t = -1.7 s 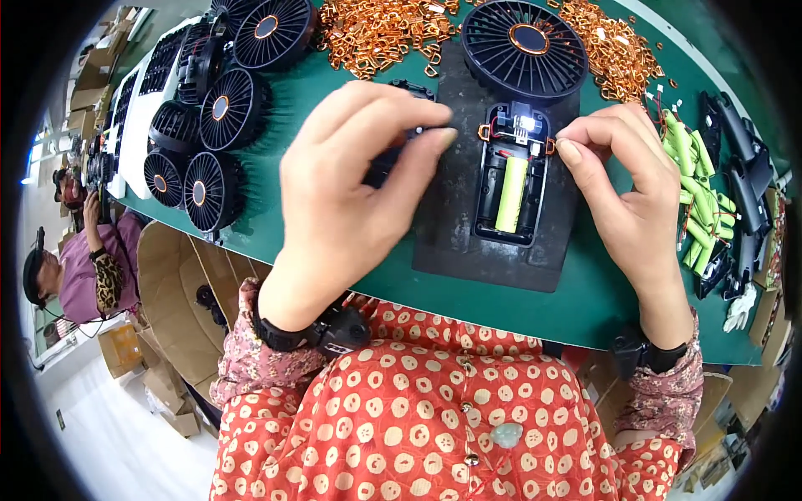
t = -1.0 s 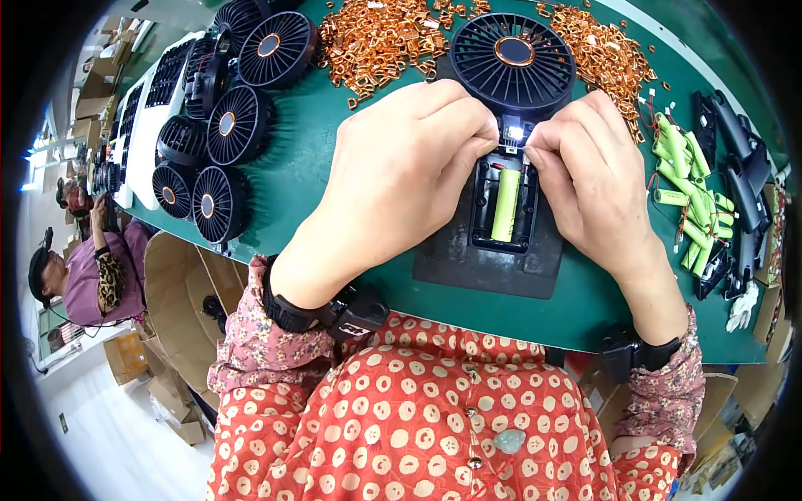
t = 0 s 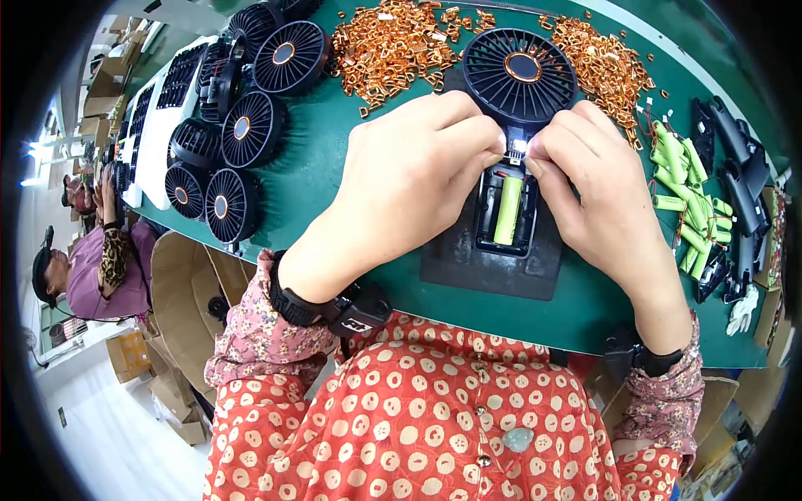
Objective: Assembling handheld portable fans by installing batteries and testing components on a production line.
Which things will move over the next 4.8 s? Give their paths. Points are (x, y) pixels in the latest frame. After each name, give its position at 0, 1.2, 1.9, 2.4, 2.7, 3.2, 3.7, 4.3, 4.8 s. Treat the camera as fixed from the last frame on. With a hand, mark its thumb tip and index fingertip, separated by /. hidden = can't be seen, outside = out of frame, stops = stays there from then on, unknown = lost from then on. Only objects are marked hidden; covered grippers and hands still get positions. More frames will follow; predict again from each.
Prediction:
dark blue handle cover: hidden (378, 143) (499, 165) (473, 187) (513, 190) (510, 190) (505, 197) (507, 193) (519, 194)
left hand: (488, 149)/(492, 142) (391, 207)/(326, 133) (374, 139)/(523, 144) (499, 221)/(466, 178) (543, 231)/(528, 197) (538, 247)/(523, 201) (507, 255)/(513, 198) (492, 215)/(481, 163) (524, 210)/(502, 160)
right hand: (544, 158)/(555, 157) (598, 146)/(567, 101) (681, 53)/(486, 10) (692, 101)/(635, 67) (673, 102)/(622, 76) (589, 140)/(572, 123) (537, 154)/(545, 142) (526, 162)/(535, 142) (544, 185)/(558, 129)

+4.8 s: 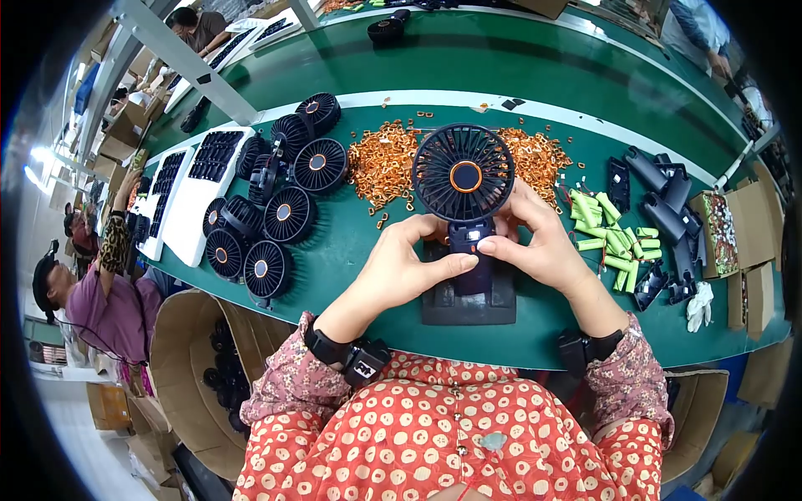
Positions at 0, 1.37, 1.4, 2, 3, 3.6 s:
dark blue handheld fan: (467, 214) (457, 176) (454, 175) (493, 163) (466, 165) (468, 156)
dark blue handle cover: (472, 257) (469, 225) (467, 223) (503, 219) (491, 219) (495, 195)
white cloth glove: (699, 307) (699, 307) (699, 307) (704, 311) (537, 260) (495, 237)
left hand: (477, 266)/(463, 238) (470, 228)/(467, 189) (468, 228)/(466, 189) (502, 218)/(506, 183) (495, 213)/(492, 183) (503, 193)/(494, 177)
right hand: (486, 248)/(495, 213) (485, 270)/(488, 248) (479, 271)/(484, 246) (713, 309)/(720, 302) (555, 247)/(565, 231) (505, 251)/(508, 225)

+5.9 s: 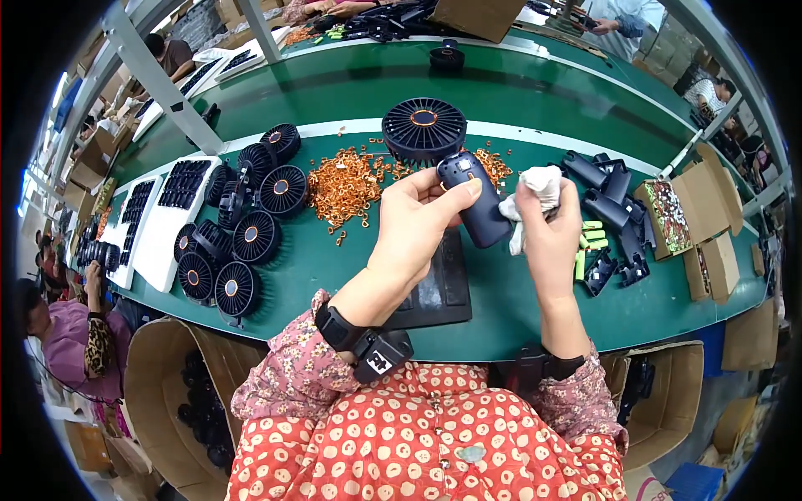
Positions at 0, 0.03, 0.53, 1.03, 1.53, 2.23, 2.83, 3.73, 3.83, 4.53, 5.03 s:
dark blue handheld fan: (449, 159) (449, 157) (445, 162) (442, 151) (432, 148) (416, 134) (412, 132) (435, 126) (435, 121) (468, 94) (433, 83)
dark blue handle cover: (475, 200) (475, 199) (472, 204) (463, 174) (462, 183) (442, 167) (440, 169) (456, 166) (450, 161) (445, 117) (409, 83)
white cloth glove: (531, 200) (536, 202) (522, 202) (469, 208) (442, 238) (432, 219) (498, 224) (672, 290) (663, 288) hidden hidden
left hand: (480, 187)/(479, 177) (480, 185)/(478, 176) (479, 190)/(475, 177) (472, 172)/(473, 165) (465, 170)/(460, 165) (457, 162)/(452, 157) (456, 153)/(448, 147) (466, 151)/(462, 146) (460, 144)/(459, 138) (455, 109)/(463, 116) (427, 75)/(421, 75)
right hand: (524, 195)/(537, 182) (527, 196)/(542, 182) (518, 197)/(530, 191) (488, 220)/(497, 192) (472, 252)/(462, 234) (455, 242)/(445, 219) (526, 218)/(502, 200) (682, 282)/(685, 271) (673, 288)/(682, 277) (506, 63)/(489, 72) (472, 77)/(471, 86)

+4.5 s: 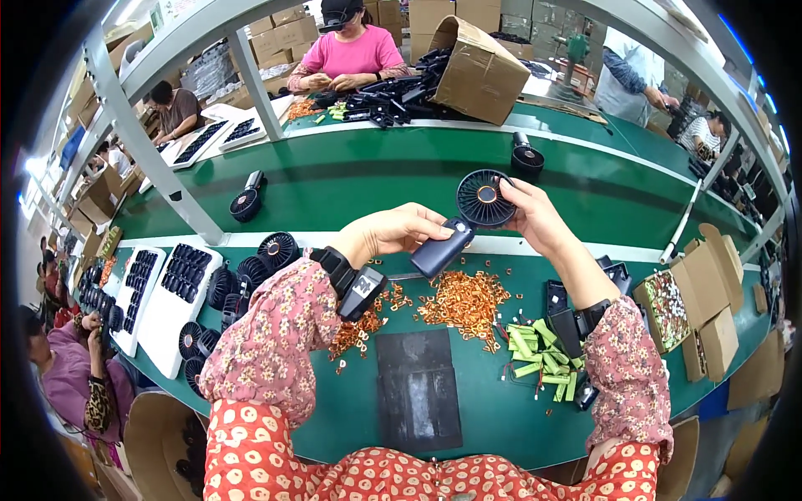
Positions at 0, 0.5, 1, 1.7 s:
dark blue handheld fan: (466, 220) (432, 183) (423, 176) (411, 196)
dark blue handle cover: (442, 247) (408, 183) (407, 164) (396, 184)
left hand: (452, 233)/(462, 234) (426, 171)/(420, 168) (412, 146)/(390, 143) (227, 377)/(216, 373)
right hand: (507, 177)/(489, 183) (471, 175)/(471, 183) (457, 182)/(458, 190) (494, 321)/(483, 314)

